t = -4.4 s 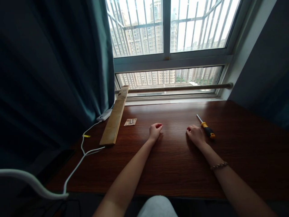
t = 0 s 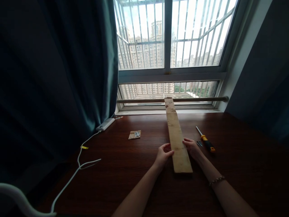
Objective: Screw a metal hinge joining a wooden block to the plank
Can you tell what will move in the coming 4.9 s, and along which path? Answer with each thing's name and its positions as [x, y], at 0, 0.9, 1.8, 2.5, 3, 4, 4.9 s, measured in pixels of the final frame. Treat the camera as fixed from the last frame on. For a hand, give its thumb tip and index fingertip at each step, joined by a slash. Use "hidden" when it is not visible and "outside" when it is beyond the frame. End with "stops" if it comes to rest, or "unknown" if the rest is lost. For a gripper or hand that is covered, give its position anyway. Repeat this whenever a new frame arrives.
small wooden block: [135, 134] [135, 134] [156, 132] [156, 126] [161, 122] stops
metal hinge: [137, 134] [137, 134] [158, 133] [159, 127] [165, 121] stops
left hand: [175, 152]/[172, 144] [139, 137]/[133, 131] [160, 138]/[152, 128] [158, 129]/[156, 129] [165, 124]/[163, 125] [164, 126]/[162, 126] [164, 126]/[163, 126]
right hand: [183, 142]/[180, 138] [182, 138]/[181, 138] [170, 133]/[171, 136] [160, 128]/[162, 129] [167, 126]/[164, 123] stops

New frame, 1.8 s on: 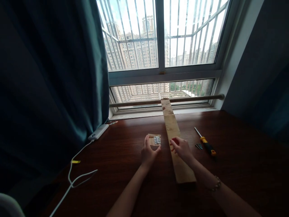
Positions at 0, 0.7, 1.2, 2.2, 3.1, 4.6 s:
small wooden block: [154, 140] [154, 133] [159, 127] [159, 129] [159, 129] [162, 134]
metal hinge: [157, 140] [157, 134] [164, 126] [166, 126] stops
left hand: [160, 146]/[150, 135] [156, 136]/[155, 135] [164, 129]/[162, 129] [162, 130]/[160, 131] [162, 131]/[162, 130] [164, 135]/[166, 132]
right hand: [170, 140]/[170, 142] [159, 135]/[161, 135] [165, 131]/[162, 128] stops

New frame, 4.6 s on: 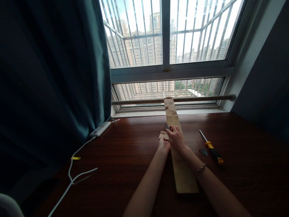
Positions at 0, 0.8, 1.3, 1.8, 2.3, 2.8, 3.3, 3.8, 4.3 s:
metal hinge: [168, 128] [170, 129] [172, 130] [176, 139] [179, 165] stops
left hand: [165, 136]/[168, 134] [164, 131]/[166, 133] [164, 131]/[167, 132] [180, 153]/[181, 143] [209, 160]/[215, 158] [207, 156]/[207, 157] [208, 155]/[207, 158] [207, 154]/[206, 157] [189, 128]/[188, 127]
right hand: [168, 133]/[166, 130] [171, 132]/[170, 131] [172, 132]/[172, 127] [217, 169]/[213, 164] [237, 192]/[230, 186] [238, 191]/[230, 188] [237, 191]/[229, 186] [235, 190]/[228, 187] [189, 173]/[185, 163]

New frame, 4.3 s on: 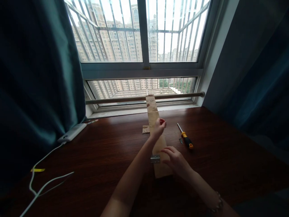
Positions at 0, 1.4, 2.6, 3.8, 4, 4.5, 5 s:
metal hinge: [155, 159] [148, 124] [148, 124] [148, 124] hidden hidden hidden
small metal screw: hidden [145, 121] [136, 117] [149, 122] hidden hidden hidden
left hand: [166, 123]/[165, 122] [146, 122]/[145, 120] [136, 117]/[135, 117] [150, 120]/[151, 122] stops
right hand: [165, 160]/[162, 153] [147, 131]/[148, 125] stops

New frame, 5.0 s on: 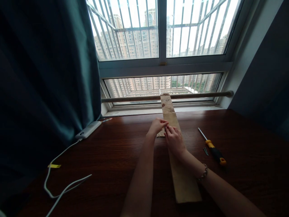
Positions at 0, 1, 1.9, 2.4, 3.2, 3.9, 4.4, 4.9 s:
small metal screw: hidden [165, 125] hidden hidden [161, 128] [166, 122] [171, 114] [173, 111]
left hand: [169, 124]/[168, 123] [168, 125]/[167, 126] [164, 121]/[164, 127] [165, 122]/[164, 130] [159, 127]/[159, 126] [166, 125]/[163, 114] [164, 134]/[158, 132] [164, 134]/[156, 131]
right hand: [166, 133]/[165, 127] [166, 133]/[165, 127] [167, 131]/[166, 128] [167, 132]/[165, 131] [167, 132]/[166, 129] [165, 117]/[165, 118] [171, 113]/[172, 114] [172, 112]/[173, 114]

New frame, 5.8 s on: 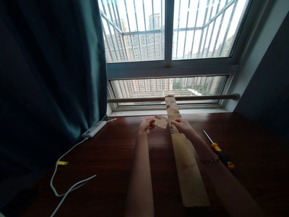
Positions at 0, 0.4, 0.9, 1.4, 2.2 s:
small wooden block: [161, 122] [161, 116] [159, 128] [159, 128] [160, 130]
left hand: [156, 120]/[155, 120] [159, 117]/[161, 118] [161, 127]/[165, 126] [160, 128]/[166, 127] [162, 129]/[162, 128]
right hand: [170, 122]/[171, 125] [164, 122]/[166, 126] [173, 125]/[176, 125] [171, 133]/[172, 122] [170, 133]/[169, 126]

